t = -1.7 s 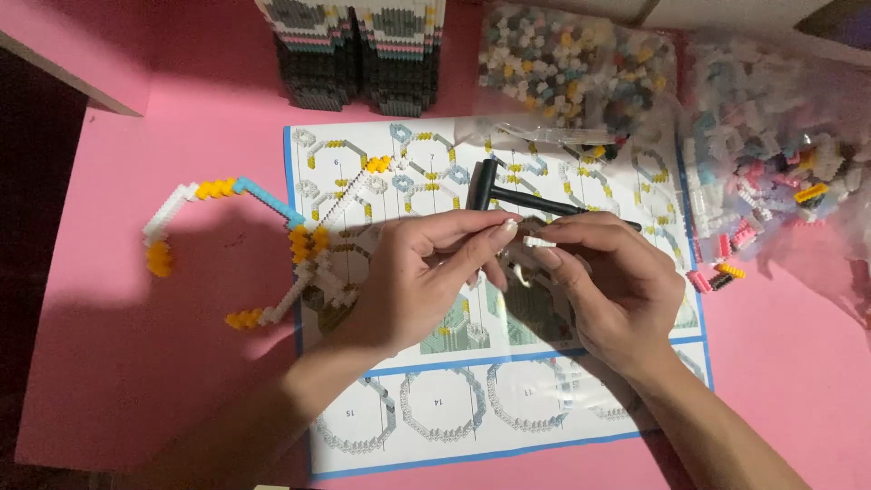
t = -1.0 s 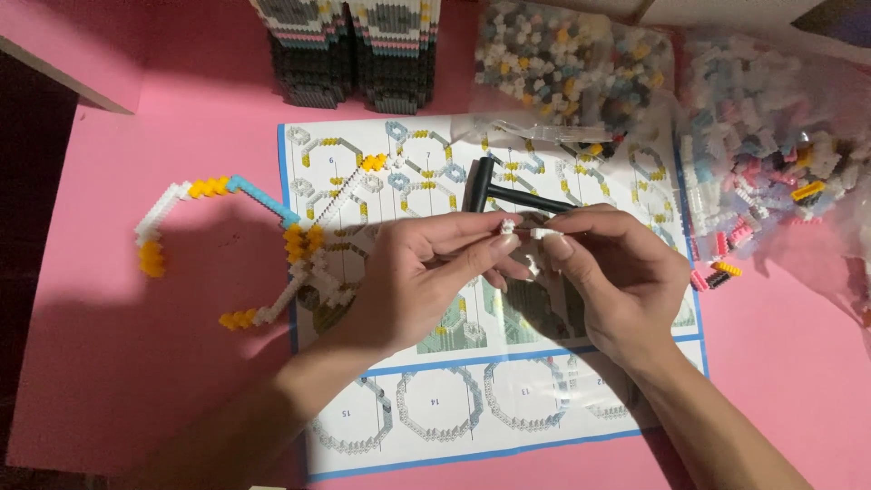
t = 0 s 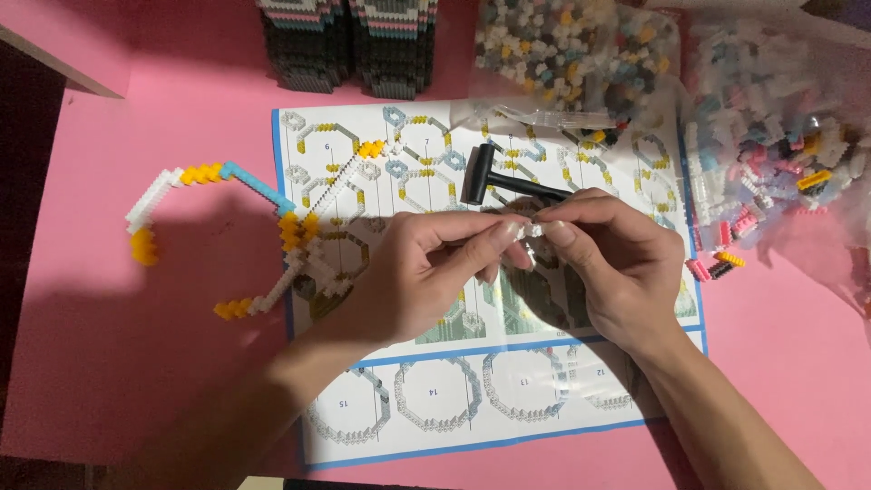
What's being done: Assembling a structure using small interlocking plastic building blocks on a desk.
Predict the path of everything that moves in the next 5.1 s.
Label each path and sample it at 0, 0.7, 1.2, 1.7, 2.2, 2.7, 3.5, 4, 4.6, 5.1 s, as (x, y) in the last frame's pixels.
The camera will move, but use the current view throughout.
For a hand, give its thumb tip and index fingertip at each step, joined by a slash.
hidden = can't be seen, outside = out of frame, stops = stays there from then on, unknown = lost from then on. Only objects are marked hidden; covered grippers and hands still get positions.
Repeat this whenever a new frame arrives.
white block assembly: (521, 231) (517, 233) (521, 234) (520, 254) (534, 269) (530, 241) (533, 236) (525, 236) (520, 251) (488, 202)
small white block: (536, 230) (531, 231) (535, 238) (536, 254) hidden hidden hidden hidden hidden hidden
left hand: (509, 233)/(528, 253) (502, 228)/(529, 239) (511, 239)/(532, 251) (527, 273)/(537, 238) (529, 276)/(543, 250) (531, 266)/(543, 223) (517, 252)/(538, 220) (503, 232)/(512, 278) (514, 245)/(524, 241) (489, 212)/(508, 193)
right hand: (554, 228)/(546, 221) (547, 230)/(543, 225) (550, 235)/(549, 231) (549, 254)/(549, 247) (555, 266)/(554, 256) (561, 235)/(563, 230) (546, 244)/(556, 242) (539, 246)/(547, 230) (514, 266)/(533, 247) unknown

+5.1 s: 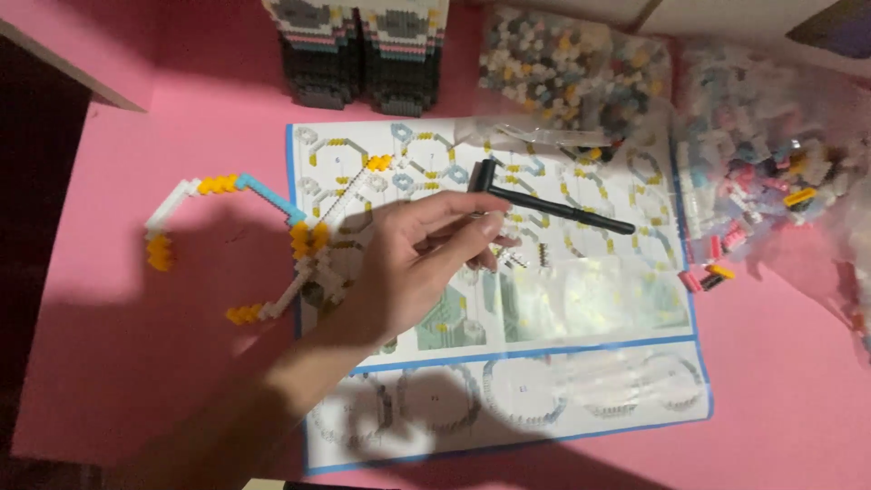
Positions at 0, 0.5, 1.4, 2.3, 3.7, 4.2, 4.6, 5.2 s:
white block assembly: (490, 218) (495, 223) (505, 233) (509, 235) (513, 239) (512, 241) (520, 245) (531, 248)
small white block: hidden hidden (652, 242) (535, 235) (521, 247) (520, 247) (541, 245) (543, 256)
left hand: (491, 227)/(509, 210) (512, 248)/(530, 249) (502, 233)/(523, 235) (492, 232)/(512, 220) (498, 242)/(512, 225) (499, 244)/(513, 231) (482, 211)/(528, 206) (516, 254)/(529, 234)

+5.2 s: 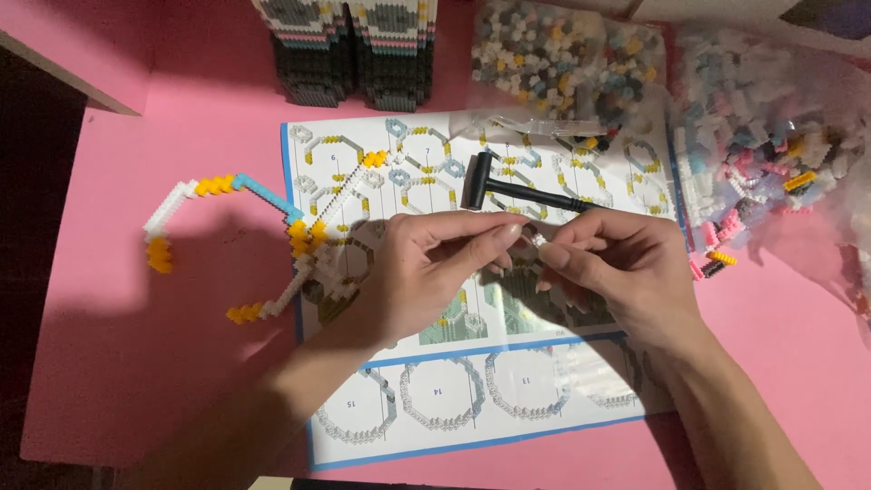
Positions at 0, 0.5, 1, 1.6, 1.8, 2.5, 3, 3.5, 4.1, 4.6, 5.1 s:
white block assembly: (525, 234) (508, 242) (506, 262) (506, 275) (506, 269) (499, 271) (518, 249) (503, 230) (483, 226) (482, 230) (490, 228)
small white block: (539, 242) (530, 256) (529, 260) (520, 276) (523, 267) hidden hidden hidden hidden hidden hidden
left hand: (510, 240)/(524, 220) (510, 259)/(518, 234) (524, 283)/(520, 262) (532, 297)/(519, 269) (531, 304)/(523, 262) (504, 255)/(512, 253) (509, 248)/(522, 243) (496, 227)/(513, 217) (479, 209)/(491, 204) (479, 209)/(500, 202) (485, 214)/(495, 208)
right hand: (546, 249)/(552, 262) (540, 266)/(547, 269) (538, 271)/(542, 272) (529, 284)/(536, 291) (532, 275)/(542, 286) (521, 269)/(521, 279) (538, 269)/(536, 248) (795, 216)/(788, 218) (793, 215)/(795, 236) (816, 203)/(819, 198) (541, 234)/(524, 221)

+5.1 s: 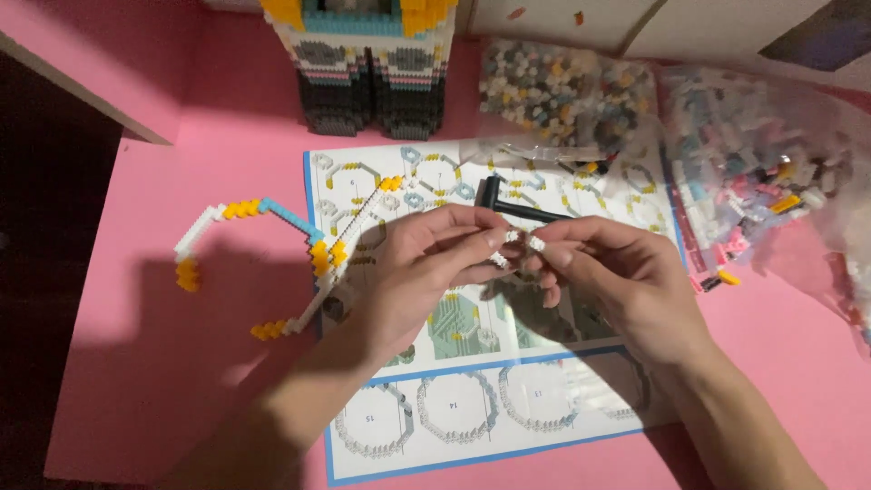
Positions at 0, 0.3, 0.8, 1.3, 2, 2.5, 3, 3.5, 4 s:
white block assembly: (504, 249) (507, 244) (510, 254) (513, 256) (514, 264) (512, 263) (506, 251) (517, 255) (529, 286)
left hand: (499, 236)/(507, 231) (500, 239)/(511, 220) (504, 242)/(511, 221) (502, 246)/(513, 226) (507, 251)/(508, 224) (508, 252)/(511, 232) (492, 232)/(497, 214) (495, 223)/(519, 225) (525, 270)/(541, 264)
right hand: (551, 254)/(533, 242) (547, 263)/(540, 248) (550, 258)/(543, 251) (540, 257)/(537, 254) (531, 268)/(535, 260) (525, 272)/(528, 263) (521, 280)/(538, 245) (534, 261)/(544, 256) (541, 282)/(540, 265)

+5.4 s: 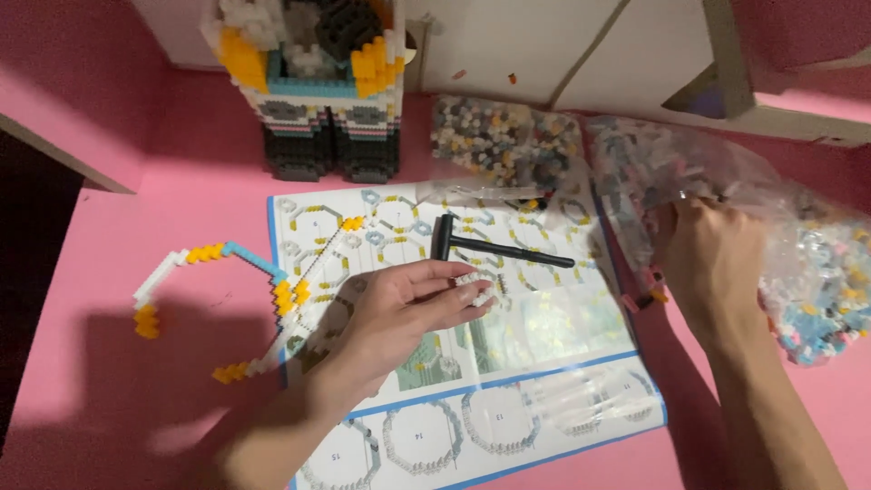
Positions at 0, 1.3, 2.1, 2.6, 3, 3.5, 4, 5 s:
white block assembly: (480, 286) (474, 288) (471, 284) (475, 285) (475, 285) (484, 286) (490, 290) (505, 313)
small white block: hidden (492, 277) (476, 276) (481, 274) (481, 274) (487, 276) (493, 284) (516, 304)
left hand: (472, 290)/(479, 277) (468, 281)/(479, 272) (460, 277)/(471, 267) (464, 281)/(476, 265) (464, 283)/(475, 267) (470, 285)/(482, 263) (481, 297)/(493, 275) (492, 319)/(503, 294)
right hand: (675, 205)/(680, 236) (486, 293)/(499, 282) (485, 290)/(487, 285) (490, 286)/(492, 279) (489, 286)/(491, 277) (495, 286)/(497, 282) (508, 295)/(512, 288) (519, 310)/(533, 289)

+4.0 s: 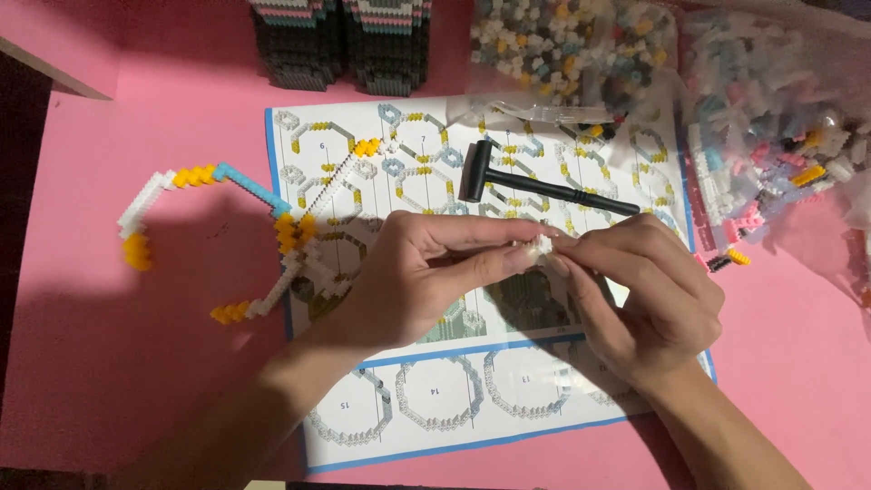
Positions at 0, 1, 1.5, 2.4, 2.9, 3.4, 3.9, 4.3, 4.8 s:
white block assembly: (538, 249) (554, 279) (567, 299) (560, 301) (560, 301) (552, 295) (544, 289) (541, 372) (541, 372)
small white block: (544, 244) (573, 272) (589, 295) (584, 296) (586, 299) (577, 293) (583, 271) (573, 238) (603, 218)
left hand: (528, 262)/(546, 232) (541, 292)/(559, 262) (550, 310)/(567, 277) (556, 317)/(568, 280) (557, 306)/(574, 286) (554, 300)/(560, 278) (557, 317)/(560, 243) (516, 242)/(515, 211) (556, 399)/(553, 311)
right hand: (561, 258)/(568, 250) (573, 277)/(595, 252) (586, 301)/(609, 279) (584, 303)/(603, 283) (585, 306)/(601, 282) (575, 302)/(594, 283) (593, 283)/(599, 267) (588, 245)/(590, 234) (622, 225)/(612, 235)

